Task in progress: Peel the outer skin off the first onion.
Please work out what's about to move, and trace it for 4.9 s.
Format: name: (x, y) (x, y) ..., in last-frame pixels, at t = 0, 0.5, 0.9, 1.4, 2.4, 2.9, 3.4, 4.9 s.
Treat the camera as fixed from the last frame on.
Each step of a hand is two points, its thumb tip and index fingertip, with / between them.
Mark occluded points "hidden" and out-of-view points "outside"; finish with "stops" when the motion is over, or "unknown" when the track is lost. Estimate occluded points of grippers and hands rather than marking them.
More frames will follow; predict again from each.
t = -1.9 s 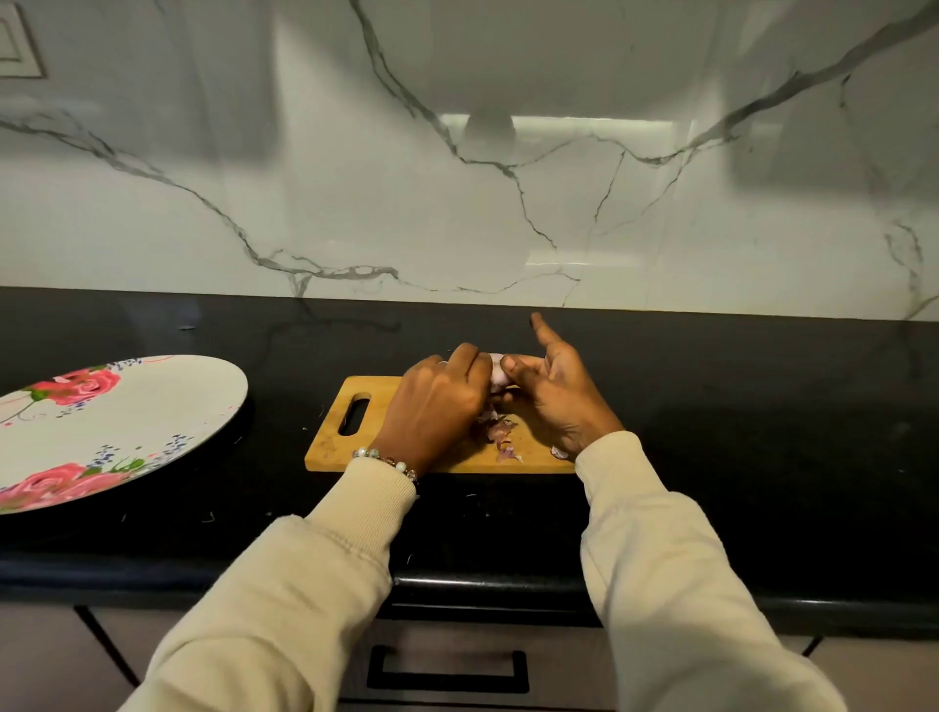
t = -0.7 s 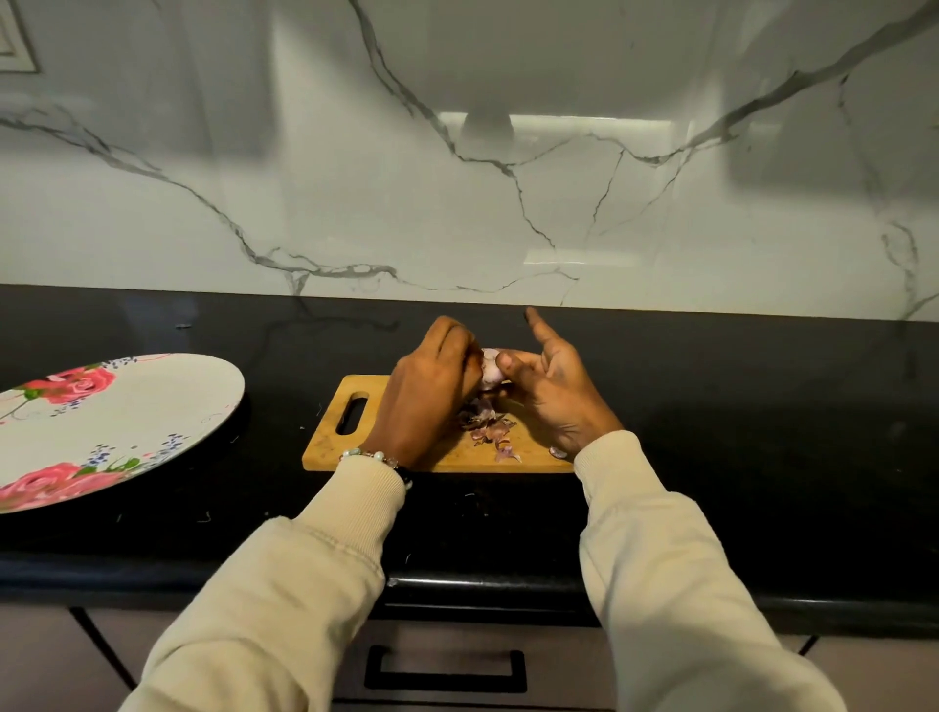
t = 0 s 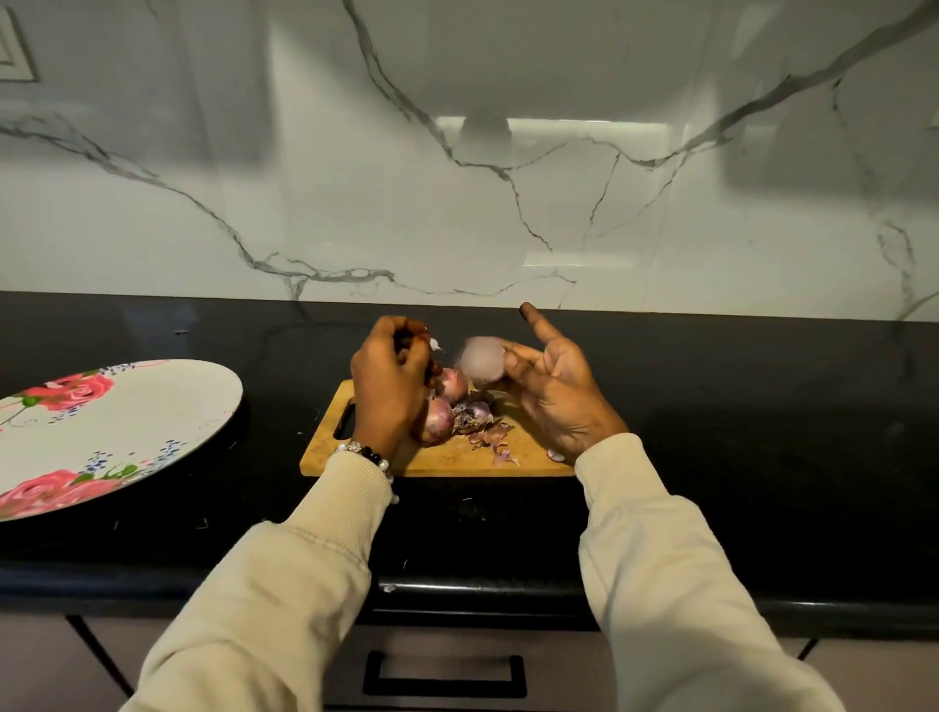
small pale onion: (483, 360) (489, 377) (488, 381) (479, 376) (476, 382) (482, 368) (491, 363) (491, 374)
left hand: (416, 337)/(423, 327) (476, 368)/(482, 347) (481, 359)/(476, 360) (449, 346)/(461, 345) (450, 340)/(456, 343) (444, 340)/(448, 338) (433, 348)/(445, 325) (472, 365)/(475, 354)
right hand: (500, 358)/(524, 310) (497, 355)/(530, 316) (493, 359)/(526, 319) (494, 363)/(518, 317) (486, 367)/(511, 315) (477, 387)/(516, 311) (490, 384)/(522, 312) (491, 385)/(534, 320)

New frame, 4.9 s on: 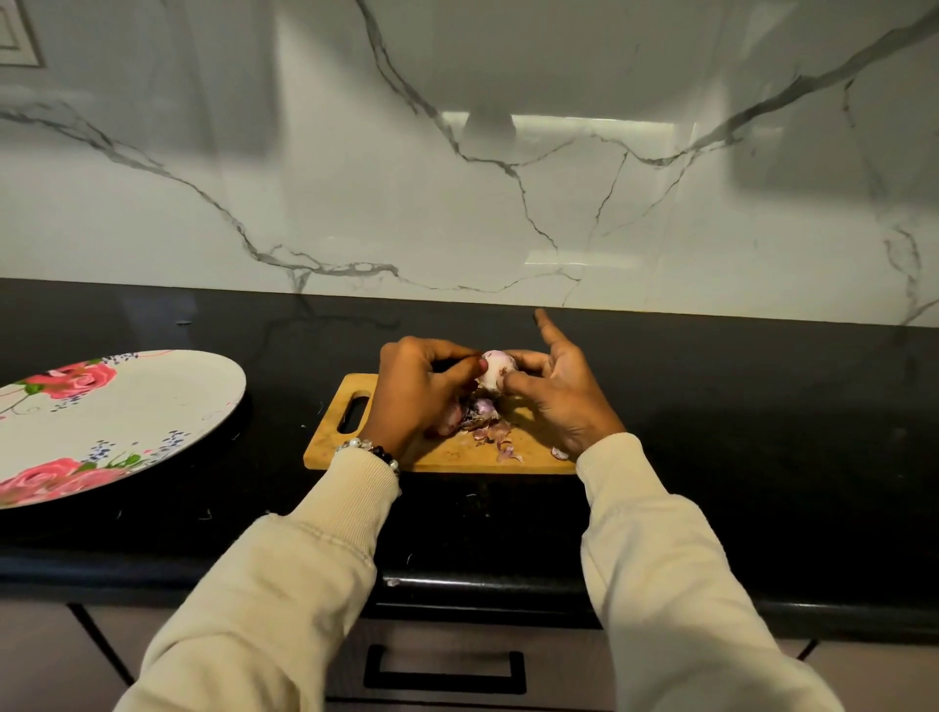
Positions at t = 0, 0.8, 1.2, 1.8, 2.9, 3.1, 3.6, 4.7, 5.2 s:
small pale onion: (496, 370) (490, 373) (495, 370) (490, 368) (496, 372) (492, 375) (515, 354) (494, 377) (505, 369)
left hand: (477, 361)/(480, 350) (437, 351)/(442, 339) (475, 365)/(478, 347) (462, 358)/(472, 347) (471, 370)/(481, 356) (476, 373)/(479, 355) (450, 352)/(471, 349) (485, 377)/(483, 348) (467, 352)/(489, 336)
right hand: (496, 382)/(539, 317) (489, 395)/(528, 305) (491, 385)/(539, 308) (486, 383)/(535, 316) (494, 384)/(541, 317) (490, 387)/(535, 317) (520, 366)/(538, 309) (496, 382)/(543, 317) (509, 372)/(549, 314)

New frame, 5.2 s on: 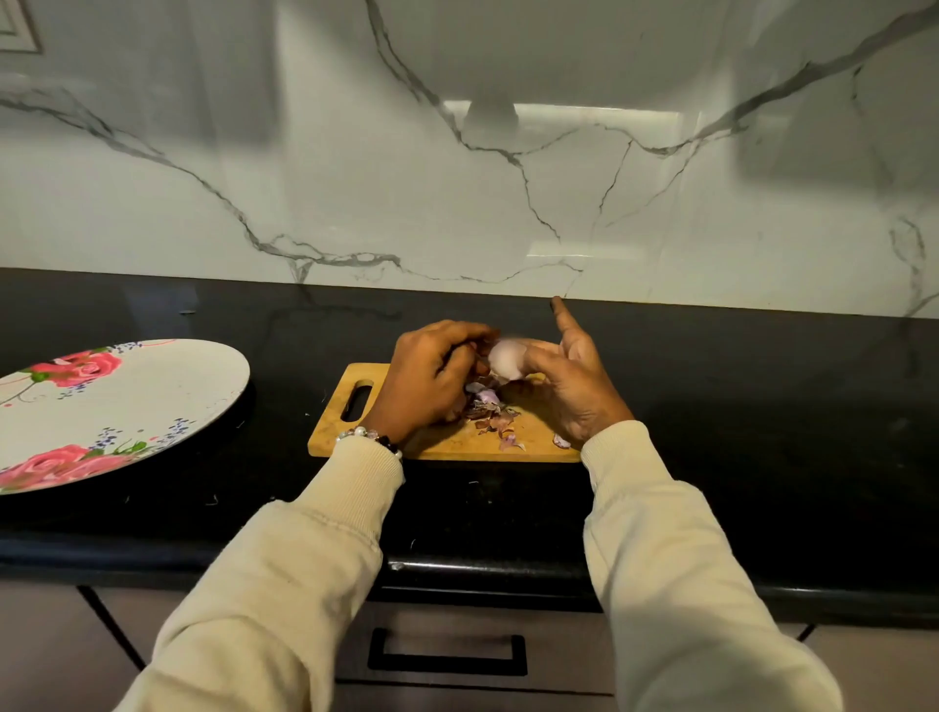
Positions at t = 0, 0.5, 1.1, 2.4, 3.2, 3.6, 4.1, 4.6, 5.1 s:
left hand: (469, 341)/(492, 325) (485, 367)/(491, 335) (462, 354)/(480, 339) (468, 343)/(486, 323) (471, 337)/(480, 330) (476, 342)/(482, 338) (462, 335)/(475, 324) (487, 361)/(493, 330) (485, 366)/(491, 343)
right hand: (511, 361)/(551, 304) (504, 363)/(547, 309) (506, 362)/(540, 309) (507, 359)/(556, 298) (496, 371)/(570, 286) (494, 376)/(569, 285) (499, 376)/(561, 287) (510, 377)/(562, 298) (503, 374)/(555, 304)

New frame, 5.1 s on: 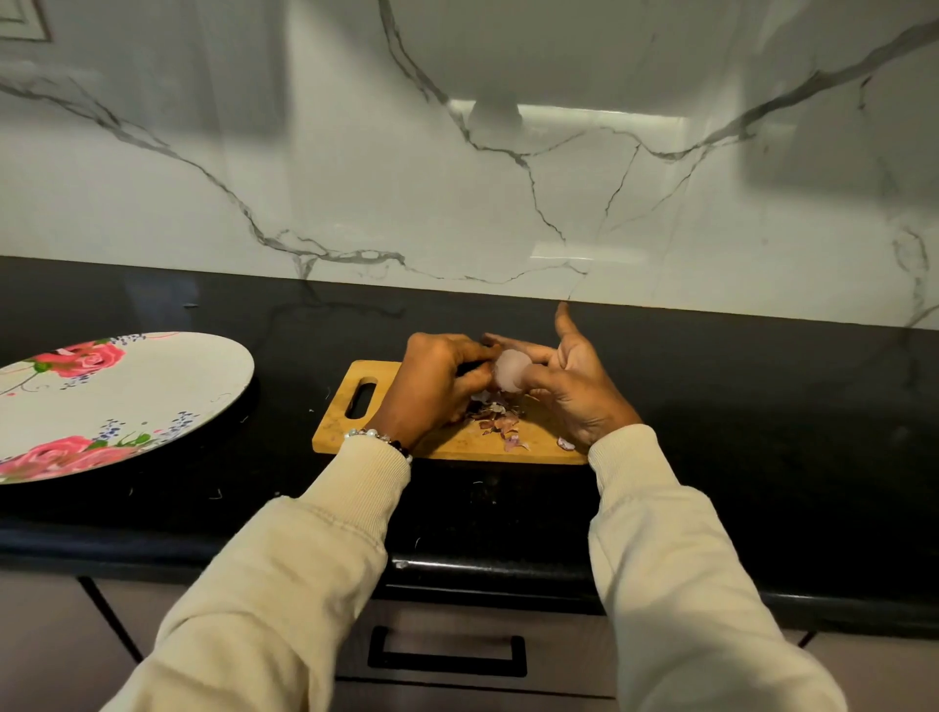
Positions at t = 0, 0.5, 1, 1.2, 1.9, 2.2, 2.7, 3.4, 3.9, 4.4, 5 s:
small pale onion: (512, 370) (513, 370) (509, 363) (514, 357) (523, 345) (514, 351) (510, 353) (505, 350) (511, 348) (507, 357) (503, 364)
left hand: (492, 367)/(498, 344) (496, 372)/(502, 346) (476, 340)/(493, 331) (494, 346)/(496, 331) (496, 340)/(488, 349) (501, 357)/(496, 329) (482, 347)/(491, 333) (470, 336)/(473, 336) (489, 344)/(493, 327) (477, 349)/(486, 339) (483, 357)/(485, 346)
right hand: (509, 375)/(562, 307) (513, 372)/(558, 307) (511, 371)/(560, 294) (510, 368)/(573, 288) (529, 349)/(590, 294) (516, 360)/(580, 296) (511, 359)/(574, 300) (510, 356)/(575, 296) (514, 359)/(577, 296) (512, 364)/(567, 305) (506, 372)/(565, 303)

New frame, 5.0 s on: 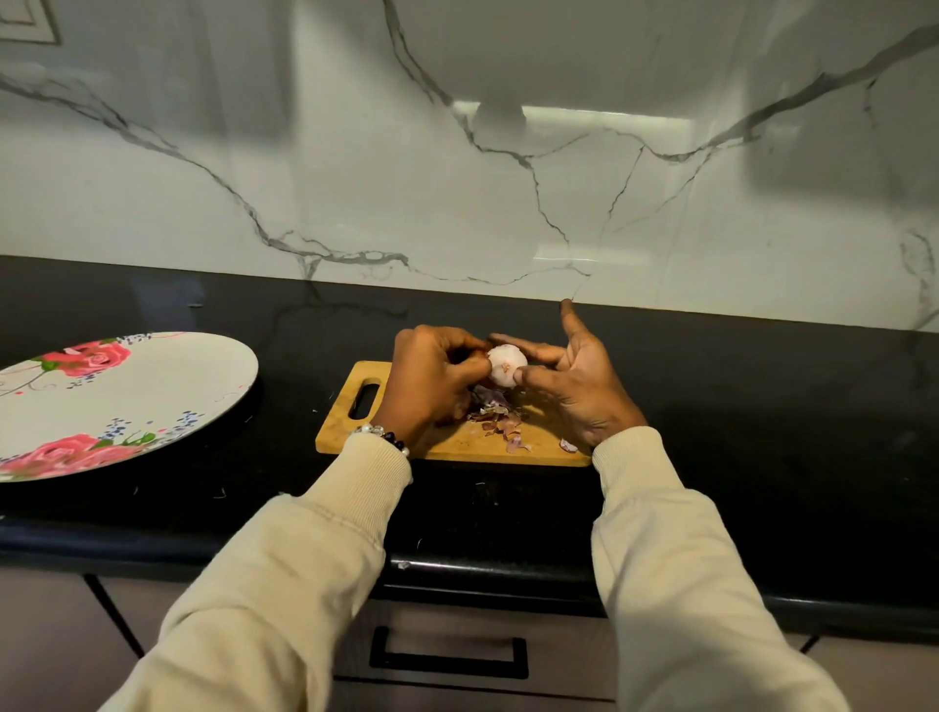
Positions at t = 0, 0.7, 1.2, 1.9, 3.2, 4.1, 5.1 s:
small pale onion: (506, 366) (518, 348) (513, 352) (506, 350) (511, 348) (504, 365) (505, 367)
left hand: (486, 358)/(488, 348) (473, 342)/(494, 339) (492, 353)/(499, 337) (478, 342)/(492, 334) (476, 339)/(491, 343) (476, 351)/(489, 344) (481, 352)/(488, 342)
right hand: (509, 374)/(568, 305) (524, 362)/(573, 286) (517, 366)/(575, 288) (516, 364)/(561, 287) (510, 368)/(578, 282) (499, 388)/(557, 274) (497, 390)/(549, 266)

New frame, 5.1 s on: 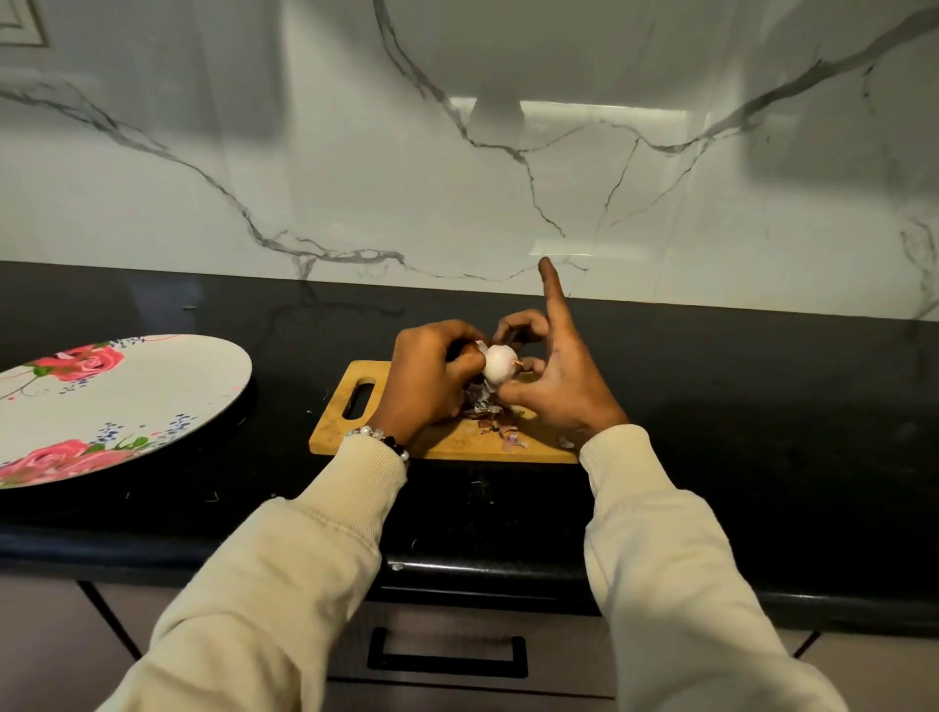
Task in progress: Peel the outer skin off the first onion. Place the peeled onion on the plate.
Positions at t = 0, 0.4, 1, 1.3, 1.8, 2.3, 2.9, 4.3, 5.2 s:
small pale onion: (500, 364) (514, 332) (511, 340) (511, 345) (525, 343) (513, 352) (514, 350) hidden (136, 406)
left hand: (475, 350)/(483, 340) (475, 327)/(495, 322) (498, 357)/(497, 331) (491, 354)/(489, 356) (504, 347)/(503, 338) (500, 362)/(501, 360) (501, 354)/(493, 347) outside (372, 343)/(364, 356)
right hand: (492, 388)/(542, 262) (510, 348)/(558, 279) (512, 348)/(564, 282) (508, 351)/(565, 292) (530, 340)/(568, 316) (517, 347)/(552, 318) (517, 351)/(564, 318) (124, 412)/(164, 310) (481, 313)/(482, 327)

